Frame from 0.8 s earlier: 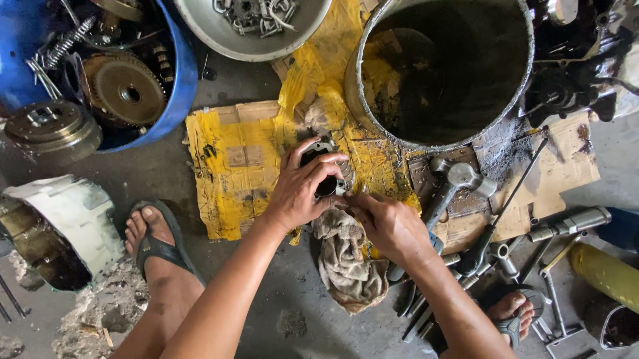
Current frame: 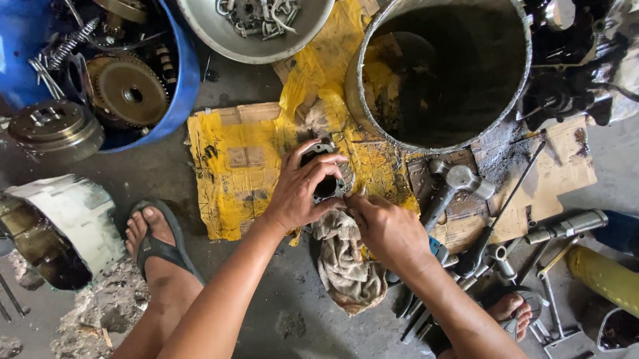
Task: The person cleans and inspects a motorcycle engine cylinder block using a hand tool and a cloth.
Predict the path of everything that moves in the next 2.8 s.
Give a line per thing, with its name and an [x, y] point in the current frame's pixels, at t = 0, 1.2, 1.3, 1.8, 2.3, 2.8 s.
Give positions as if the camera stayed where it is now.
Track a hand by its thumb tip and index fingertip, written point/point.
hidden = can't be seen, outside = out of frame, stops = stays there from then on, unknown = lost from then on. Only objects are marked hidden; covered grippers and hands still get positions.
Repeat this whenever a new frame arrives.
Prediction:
small metal scraper blade: [343, 199] [342, 186] [340, 192] [340, 189] stops
left hand: [348, 205]/[335, 175] [347, 195]/[332, 174] [346, 202]/[332, 173] [347, 201]/[332, 165] [347, 196]/[328, 171] [345, 192]/[327, 173]
right hand: [350, 211]/[346, 198] [349, 200]/[346, 185] [348, 200]/[342, 191] [363, 202]/[346, 191] [367, 197]/[346, 185] [368, 196]/[348, 184]

